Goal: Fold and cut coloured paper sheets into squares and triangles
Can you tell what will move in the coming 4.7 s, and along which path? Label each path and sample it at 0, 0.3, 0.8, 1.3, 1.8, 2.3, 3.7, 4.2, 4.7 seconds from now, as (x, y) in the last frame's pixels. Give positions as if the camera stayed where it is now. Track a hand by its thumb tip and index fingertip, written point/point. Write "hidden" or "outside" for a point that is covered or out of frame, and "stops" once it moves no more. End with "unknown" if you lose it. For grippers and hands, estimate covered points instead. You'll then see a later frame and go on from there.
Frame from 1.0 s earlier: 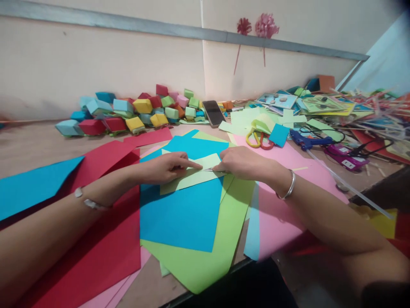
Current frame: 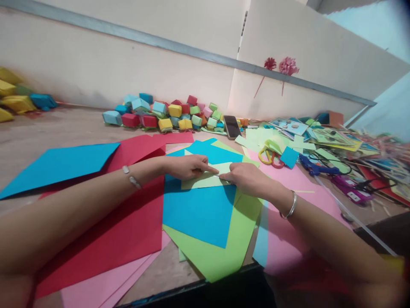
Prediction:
light green folded paper triangle: (204, 174) (201, 175) (195, 174) (200, 173) (195, 174) (202, 172) (197, 171) (209, 177) (226, 186)
white and silver pen: (223, 178) (214, 178) (208, 178) (200, 180) (193, 179) (192, 177) (249, 165) (277, 177) (277, 177)
narrow light green paper strip: (220, 169) (217, 169) (209, 169) (208, 169) (204, 166) (208, 168) hidden hidden (174, 136)
light green rectangular paper: (206, 182) (206, 182) (206, 182) (206, 182) (206, 182) (206, 182) (206, 182) (214, 191) (224, 201)
left hand: (204, 175)/(218, 175) (203, 174)/(216, 176) (191, 177)/(205, 176) (188, 181)/(205, 172) (193, 175)/(198, 178) (194, 177)/(202, 175) (203, 155)/(201, 145) unknown
right hand: (232, 178)/(225, 182) (219, 180)/(217, 184) (214, 182)/(214, 184) (210, 183)/(207, 185) (201, 182)/(200, 184) (218, 177)/(202, 176) (245, 168)/(243, 172) (230, 162)/(228, 156) (236, 156)/(234, 159)

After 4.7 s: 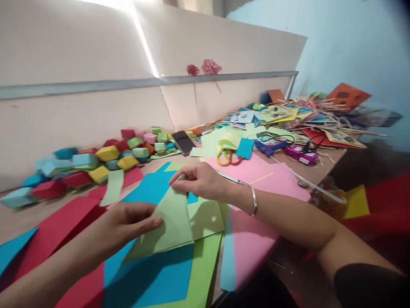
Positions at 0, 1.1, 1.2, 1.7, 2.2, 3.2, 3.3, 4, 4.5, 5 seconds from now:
light green folded paper triangle: (168, 222) (152, 204) (153, 204) (154, 212) (145, 222) (131, 207) (131, 207) (125, 205) (128, 204) (124, 205)
scissors with yellow and red handles: (228, 157) (219, 137) (218, 135) (178, 190) (174, 188) (180, 187) (180, 187) (189, 182) (188, 186) (189, 188)
left hand: (161, 223)/(158, 229) (161, 197)/(158, 195) (161, 198)/(158, 195) (166, 207)/(166, 203) (157, 200)/(159, 199) (140, 188)/(141, 188) (140, 188)/(142, 189) (140, 187)/(138, 187) (141, 189)/(138, 189) (140, 188)/(136, 195)

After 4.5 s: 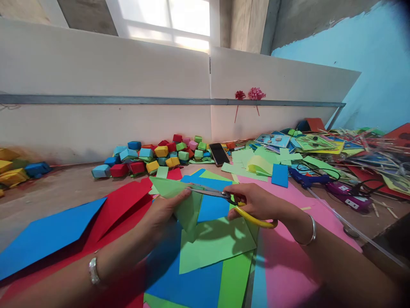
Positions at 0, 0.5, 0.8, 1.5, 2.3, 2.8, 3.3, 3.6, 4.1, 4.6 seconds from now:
right hand: (223, 222)/(227, 204) (224, 219)/(228, 208) (224, 215)/(227, 211) (223, 213)/(217, 205) (223, 214)/(220, 208) (221, 216)/(222, 209) (222, 217)/(223, 209) (223, 218)/(224, 209) (221, 218)/(225, 208) (218, 217)/(221, 207)

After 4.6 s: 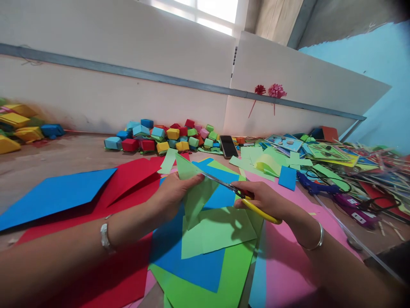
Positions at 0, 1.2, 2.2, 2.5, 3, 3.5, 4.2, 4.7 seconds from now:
light green folded paper triangle: (197, 188) (198, 195) (199, 195) (199, 193) (194, 198) (193, 201) (192, 202) (198, 204)
scissors with yellow and red handles: (237, 192) (233, 195) (233, 196) (233, 199) (234, 201) (231, 202) (233, 209) (230, 205)
left hand: (208, 176)/(202, 174) (212, 183)/(208, 179) (211, 184)/(209, 181) (214, 182)/(210, 181) (215, 182)/(212, 177) (214, 184)/(213, 181) (217, 186)/(213, 182) (220, 192)/(217, 188)
right hand: (228, 206)/(229, 197) (222, 207)/(228, 200) (219, 208)/(228, 202) (219, 209)/(230, 206) (220, 209)/(229, 206) (224, 209)/(233, 215) (232, 214)/(228, 210) (238, 215)/(230, 207)

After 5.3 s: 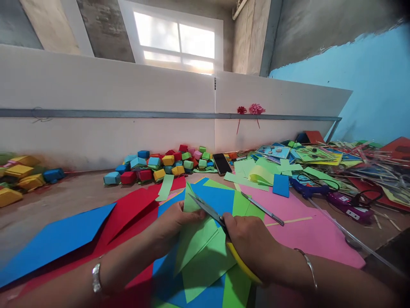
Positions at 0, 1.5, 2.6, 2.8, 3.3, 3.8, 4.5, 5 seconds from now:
left hand: (210, 212)/(209, 207) (204, 194)/(198, 197) (201, 192)/(198, 195) (199, 194)/(199, 195) (197, 196)/(198, 197) (197, 196)/(198, 198) (202, 197)/(200, 199) (203, 201)/(201, 202)
right hand: (229, 233)/(226, 227) (227, 234)/(226, 232) (226, 237)/(226, 240) (225, 234)/(224, 234) stops

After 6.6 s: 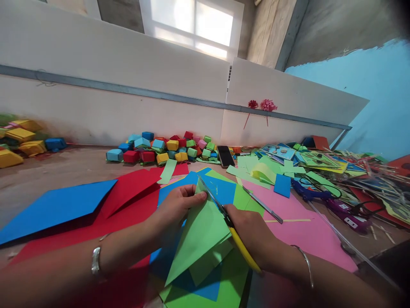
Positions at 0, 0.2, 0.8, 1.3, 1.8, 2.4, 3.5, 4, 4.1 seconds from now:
light green folded paper triangle: (202, 229) (202, 230) (208, 220) (222, 205) (181, 165) (170, 157) (173, 160) stops
scissors with yellow and red handles: (228, 221) (228, 219) (236, 199) (252, 182) (230, 204) (221, 205) stops
left hand: (215, 196)/(208, 196) (217, 196)/(207, 198) (220, 197)/(213, 199) (229, 231)/(216, 240) (203, 180)/(196, 187) (201, 180)/(191, 178) (204, 180)/(196, 179) (198, 181)/(194, 178) (195, 180)/(194, 177)
right hand: (227, 226)/(224, 220) (227, 225)/(225, 220) (223, 216)/(223, 198) (236, 189)/(241, 175) (216, 217)/(219, 208) (216, 222)/(219, 197) (216, 220)/(219, 203) stops

